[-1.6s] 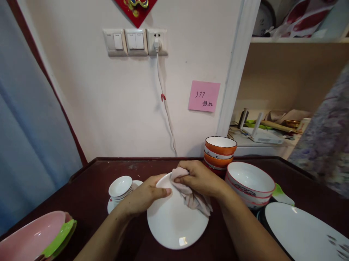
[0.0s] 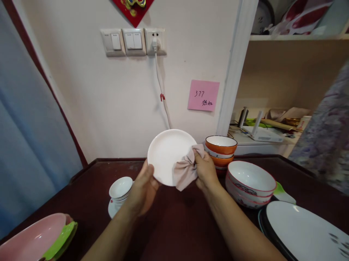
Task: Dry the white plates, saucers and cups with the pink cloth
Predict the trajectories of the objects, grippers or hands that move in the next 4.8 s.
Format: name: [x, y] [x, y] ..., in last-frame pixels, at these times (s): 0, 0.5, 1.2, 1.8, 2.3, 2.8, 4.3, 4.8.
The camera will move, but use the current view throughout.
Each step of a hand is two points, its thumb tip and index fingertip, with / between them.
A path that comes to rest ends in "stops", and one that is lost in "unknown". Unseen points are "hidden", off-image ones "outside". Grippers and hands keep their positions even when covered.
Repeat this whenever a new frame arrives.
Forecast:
white plate: [172, 157] [171, 170] [173, 162] [187, 202] [178, 161] [167, 163] [185, 159] [181, 159]
pink cloth: [187, 169] [188, 173] [190, 169] [194, 184] [196, 166] [184, 172] [200, 165] [198, 165]
left hand: [152, 161]/[156, 151] [163, 168]/[157, 155] [157, 163]/[154, 151] [178, 180]/[177, 168] [142, 158]/[160, 149] [167, 172]/[162, 158] unknown
right hand: [191, 149]/[191, 150] [187, 152]/[188, 153] [193, 148]/[192, 148] [187, 165]/[183, 167] [199, 143]/[198, 144] [188, 150]/[187, 150] [201, 145]/[202, 143] [200, 144]/[201, 143]

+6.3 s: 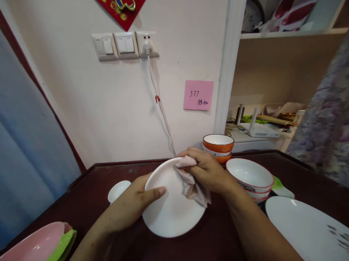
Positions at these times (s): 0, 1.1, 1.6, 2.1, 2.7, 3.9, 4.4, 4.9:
white plate: [174, 198] [165, 168] [180, 216] [170, 173] [176, 184] [175, 179] [164, 174] [174, 180]
pink cloth: [191, 182] [189, 172] [189, 193] [189, 173] [177, 161] [149, 184] [181, 188] [157, 181]
left hand: [164, 189]/[171, 177] [160, 168]/[158, 162] [174, 190]/[180, 173] [157, 166]/[157, 157] [164, 169]/[165, 164] [143, 164]/[165, 160] [143, 162]/[150, 159] [152, 164]/[160, 164]
right hand: [187, 166]/[176, 161] [189, 146]/[189, 147] [186, 178]/[172, 179] [189, 147]/[189, 149] [178, 164]/[174, 156] [161, 184]/[152, 176] [188, 179]/[181, 180] [164, 186]/[156, 180]

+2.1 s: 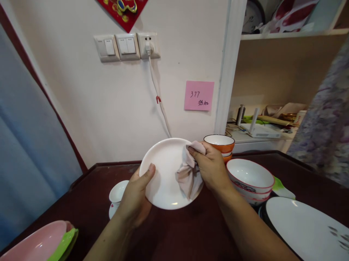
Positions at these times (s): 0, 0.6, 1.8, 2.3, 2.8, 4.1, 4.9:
white plate: [171, 173] [176, 184] [176, 179] [165, 174] [175, 180] [165, 166] [177, 175]
pink cloth: [190, 173] [177, 161] [150, 183] [181, 187] [158, 181] [195, 147] [158, 171]
left hand: [158, 165]/[158, 157] [165, 169]/[165, 164] [144, 164]/[166, 160] [144, 162]/[150, 159] [152, 164]/[161, 164] [153, 168]/[147, 154] [165, 176]/[162, 168]
right hand: [190, 147]/[190, 149] [179, 164]/[175, 156] [162, 184]/[153, 176] [189, 179]/[182, 180] [164, 185]/[157, 179] [191, 147]/[185, 144] [161, 179]/[150, 168]

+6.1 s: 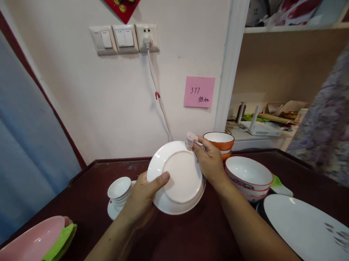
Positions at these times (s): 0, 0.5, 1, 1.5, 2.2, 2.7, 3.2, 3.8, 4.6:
white plate: [177, 178] [143, 155] [166, 165] [153, 157] [177, 169] [171, 158] [168, 167] [147, 158] [172, 177]
pink cloth: [191, 141] [162, 163] [178, 156] [153, 172] [214, 190] [199, 186] [193, 144] [165, 164] [158, 165]
left hand: [170, 173]/[172, 164] [128, 155]/[140, 147] [159, 162]/[164, 157] [136, 154]/[149, 150] [174, 179]/[173, 175] [138, 156]/[154, 151] [147, 162]/[156, 161] [127, 156]/[137, 154] [148, 159]/[161, 158]
right hand: [193, 143]/[190, 137] [167, 174]/[156, 161] [182, 156]/[177, 140] [159, 183]/[143, 175] [201, 140]/[189, 147] [195, 144]/[188, 148] [197, 145]/[197, 131] [170, 172]/[156, 165] [163, 171]/[150, 158]

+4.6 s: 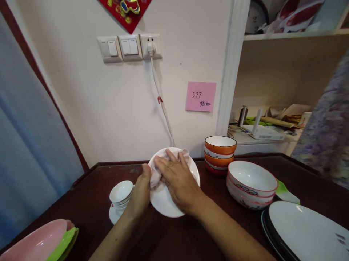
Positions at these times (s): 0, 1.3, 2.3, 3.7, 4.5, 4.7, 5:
white plate: [174, 182] [162, 161] [149, 164] [164, 168] [159, 165] [164, 165] [171, 175]
pink cloth: [160, 170] [188, 161] [172, 183] [158, 172] [179, 174] [182, 176] [184, 152]
left hand: [150, 163]/[163, 162] [153, 165]/[151, 159] [133, 162]/[128, 155] [144, 162]/[159, 159] [142, 167]/[148, 160] [152, 171]/[153, 159] [161, 169]/[164, 165]
right hand: [165, 176]/[153, 162] [181, 156]/[184, 151] [171, 164]/[172, 161] [157, 187]/[148, 170] [179, 159]/[179, 157] [182, 158]/[181, 158] [188, 155]/[186, 147]

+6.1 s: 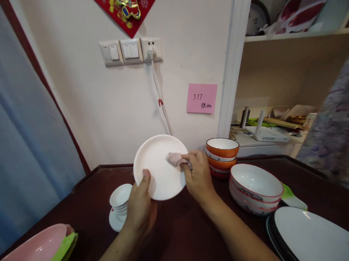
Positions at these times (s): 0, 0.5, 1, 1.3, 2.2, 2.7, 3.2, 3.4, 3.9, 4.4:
white plate: [162, 167] [182, 189] [174, 178] [179, 184] [158, 171] [152, 165] [166, 161] [177, 167] [176, 172] [189, 193]
pink cloth: [177, 159] [180, 160] [160, 188] [184, 161] [193, 178] [189, 202] [196, 210] [213, 236] outside outside
left hand: [149, 168]/[154, 163] [164, 172]/[170, 170] [153, 171]/[162, 169] [160, 174]/[167, 171] [139, 169]/[147, 166] [126, 167]/[139, 158] [157, 170]/[163, 168] [169, 179]/[172, 177] [176, 181]/[177, 180] [189, 206]/[191, 208]
right hand: [184, 164]/[179, 160] [190, 161]/[183, 154] [170, 186]/[162, 183] [194, 162]/[188, 160] [196, 166]/[191, 162] [179, 165]/[175, 172] [187, 161]/[182, 159] [202, 177]/[195, 173] [207, 241]/[205, 243] [208, 245]/[204, 242]

